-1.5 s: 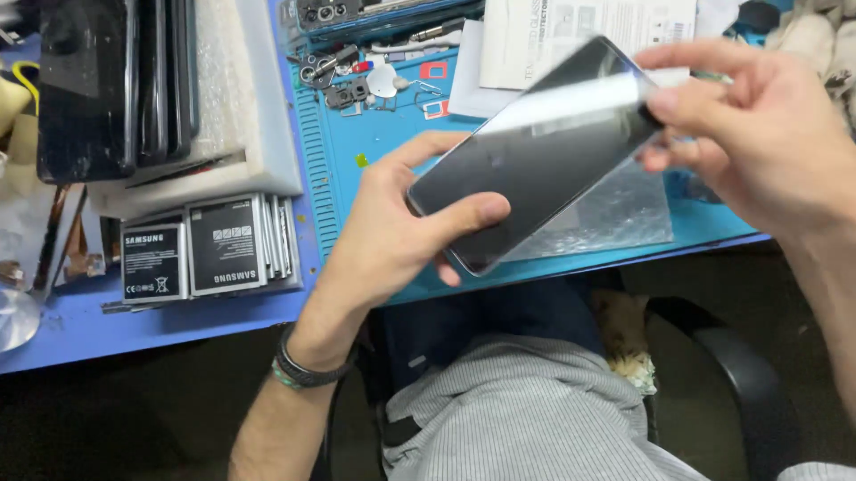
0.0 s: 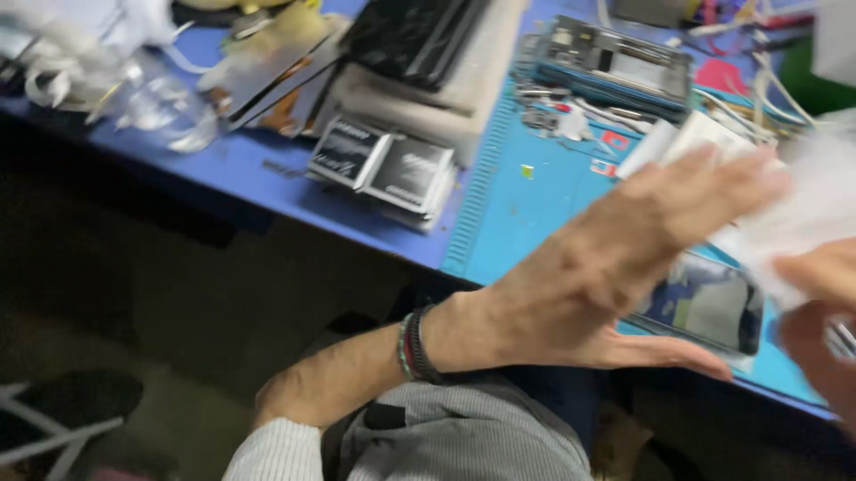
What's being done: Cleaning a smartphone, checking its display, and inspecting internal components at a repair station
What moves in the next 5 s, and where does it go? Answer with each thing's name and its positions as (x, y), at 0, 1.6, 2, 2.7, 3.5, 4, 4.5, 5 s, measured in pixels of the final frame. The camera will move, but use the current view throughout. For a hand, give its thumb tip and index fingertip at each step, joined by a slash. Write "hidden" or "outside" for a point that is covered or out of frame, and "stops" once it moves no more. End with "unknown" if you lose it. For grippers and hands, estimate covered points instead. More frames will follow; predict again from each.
white cleaning cloth: (802, 200) (249, 315) (242, 301) (272, 327) (803, 467) (717, 304) (632, 251) (731, 274)
clear spray bottle: (167, 110) (364, 382) (190, 221) (72, 125) hidden hidden hidden hidden
left hand: (679, 302)/(691, 194) (212, 314)/(234, 365) (194, 306)/(214, 291) (230, 309)/(260, 309) (645, 398)/(663, 398) (601, 329)/(625, 183) (607, 314)/(617, 176) (609, 333)/(615, 175)
right hand: (807, 300)/(784, 266) (300, 365)/(307, 355) (95, 124)/(132, 128) (201, 317)/(207, 234) outside/(779, 414) (720, 359)/(704, 302) (603, 309)/(614, 246) (688, 320)/(720, 260)

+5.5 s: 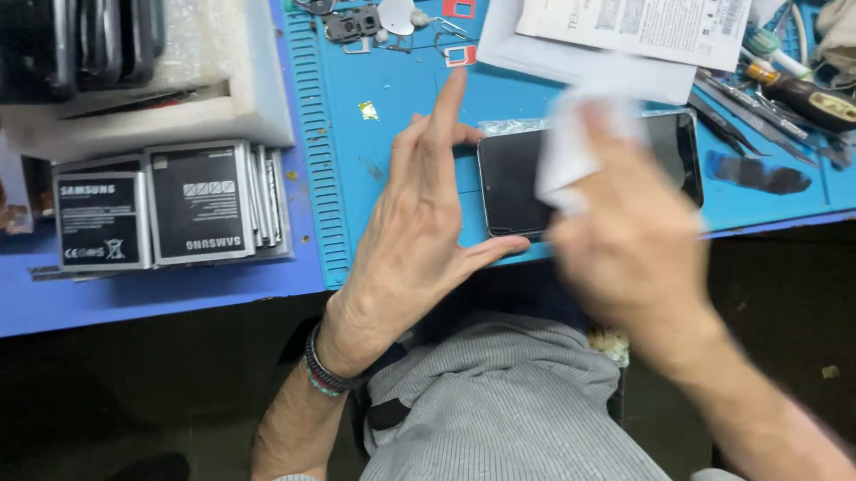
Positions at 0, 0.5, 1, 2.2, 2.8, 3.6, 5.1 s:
white cleaning cloth: (582, 134) (567, 163) (620, 181) (534, 198) (518, 197) (643, 179) (714, 146)
left hand: (533, 255)/(459, 90) (530, 252)/(458, 92) (524, 273)/(455, 86) (538, 260)/(454, 104) (532, 262)/(444, 105) (520, 257)/(478, 107) (526, 248)/(492, 95)
right hand: (580, 208)/(578, 131) (554, 239)/(553, 162) (618, 257)/(603, 182) (532, 237)/(523, 222) (516, 230)/(517, 225) (666, 242)/(631, 201) (664, 210)/(687, 155)

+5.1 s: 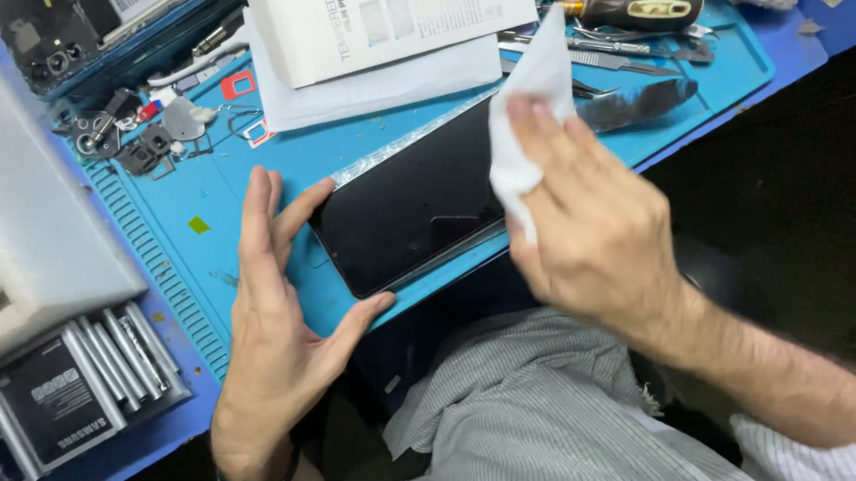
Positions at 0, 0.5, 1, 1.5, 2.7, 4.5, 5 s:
light blue smartphone: (435, 191) (435, 191) (435, 191) (435, 191) (435, 191) (428, 199) (568, 98)
white cleaning cloth: (528, 120) (517, 108) (483, 121) (334, 218) (340, 245) (677, 141) (652, 160)
left hand: (394, 297)/(259, 179) (396, 295)/(276, 184) (401, 292)/(261, 179) (370, 289)/(225, 182) (387, 287)/(242, 187) (405, 290)/(213, 180) (695, 183)/outside
right hand: (507, 208)/(512, 137) (502, 185)/(491, 118) (475, 201)/(462, 125) (330, 339)/(320, 240) (389, 310)/(350, 273) (760, 128)/(720, 81) (595, 113)/(596, 120)

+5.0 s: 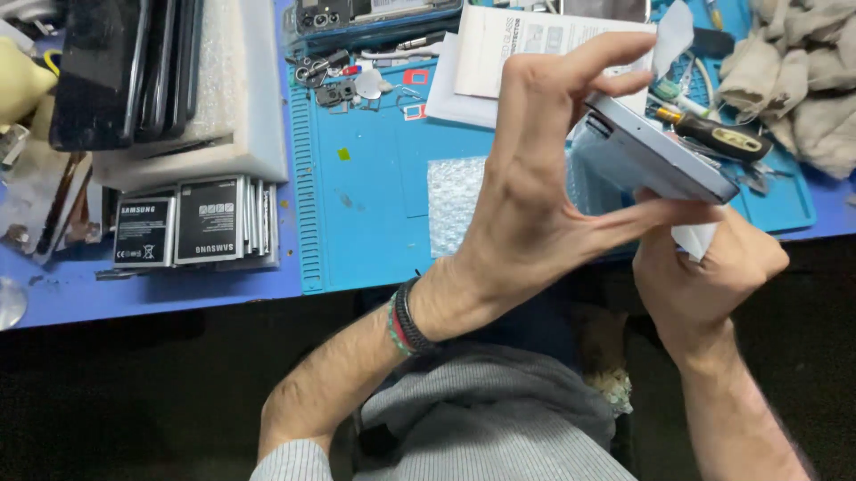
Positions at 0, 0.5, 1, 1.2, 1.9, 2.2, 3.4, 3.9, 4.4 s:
light blue smartphone: (649, 158) (604, 156) (600, 199) (602, 202) (571, 196) (576, 175) (575, 174) (564, 183) (555, 174)
white cleaning cloth: (693, 238) (678, 182) (750, 170) (724, 184) (639, 161) (704, 164) (755, 200) (715, 197) hidden
left hand: (712, 220)/(638, 44) (622, 189)/(681, 123) (591, 212)/(642, 171) (592, 209)/(645, 172) (581, 212)/(606, 191) (608, 197)/(638, 103) (600, 200)/(622, 170) (601, 201)/(620, 181) (594, 201)/(599, 179)
right hand: (662, 189)/(660, 195) (631, 172)/(670, 233) (743, 191)/(762, 167) (709, 167)/(714, 161) (666, 233)/(645, 169) (673, 214)/(674, 115) (705, 188)/(691, 196) (702, 216)/(647, 166) unknown

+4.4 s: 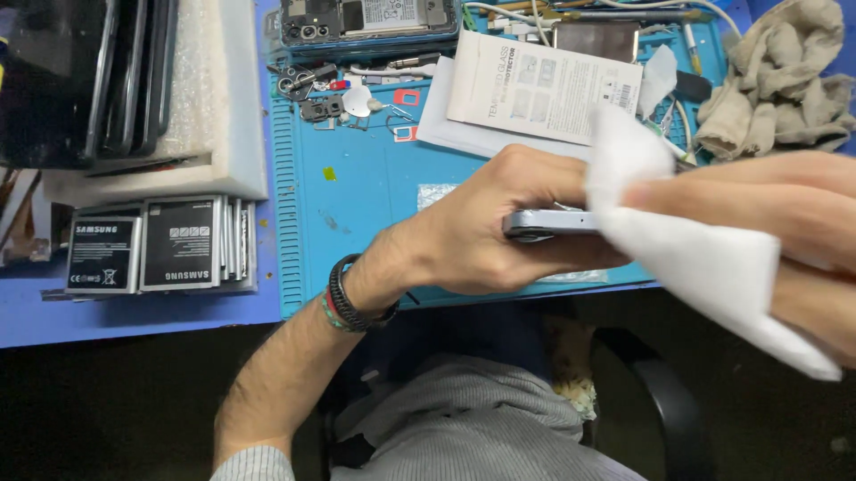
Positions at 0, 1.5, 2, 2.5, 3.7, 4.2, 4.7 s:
light blue smartphone: (568, 223) (597, 235) (590, 203) (581, 164) (592, 185) (580, 197) (577, 200)
white cleaning cloth: hidden (707, 253) hidden hidden (735, 189) (699, 188) (647, 187)
left hand: (615, 261)/(619, 238) (634, 264)/(649, 245) (627, 259)/(638, 247) (625, 151)/(631, 195) (627, 210)/(642, 180) (581, 196)/(621, 171) (613, 234)/(599, 202)

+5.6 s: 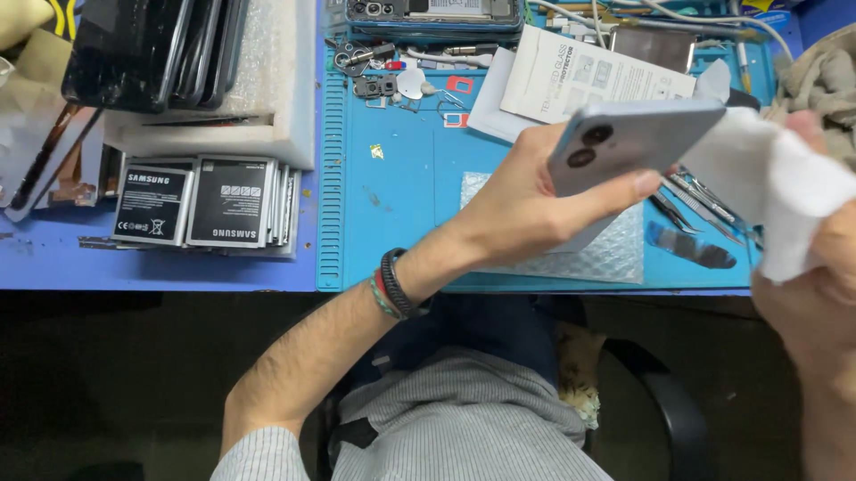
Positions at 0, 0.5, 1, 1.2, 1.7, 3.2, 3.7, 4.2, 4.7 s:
light blue smartphone: (622, 154) (555, 180) (543, 186) (549, 176) (534, 177) (512, 184) (528, 216) (528, 211) (534, 206)
white cleaning cloth: (782, 180) (642, 247) (546, 143) (550, 177) (549, 158) (537, 172) (556, 135) (557, 129) (562, 191)
left hand: (659, 192)/(643, 182) (477, 91)/(625, 100) (519, 182)/(522, 118) (516, 183)/(540, 119) (480, 123)/(585, 116) (461, 122)/(552, 108) (484, 123)/(548, 94) (490, 113)/(570, 99) (489, 118)/(580, 120)
right hand: (761, 198)/(774, 228) (633, 274)/(631, 249) (504, 334)/(532, 140) (507, 351)/(539, 185) (476, 316)/(534, 136) (481, 291)/(508, 188) (501, 238)/(538, 177) (538, 216)/(544, 180) (533, 254)/(554, 230)

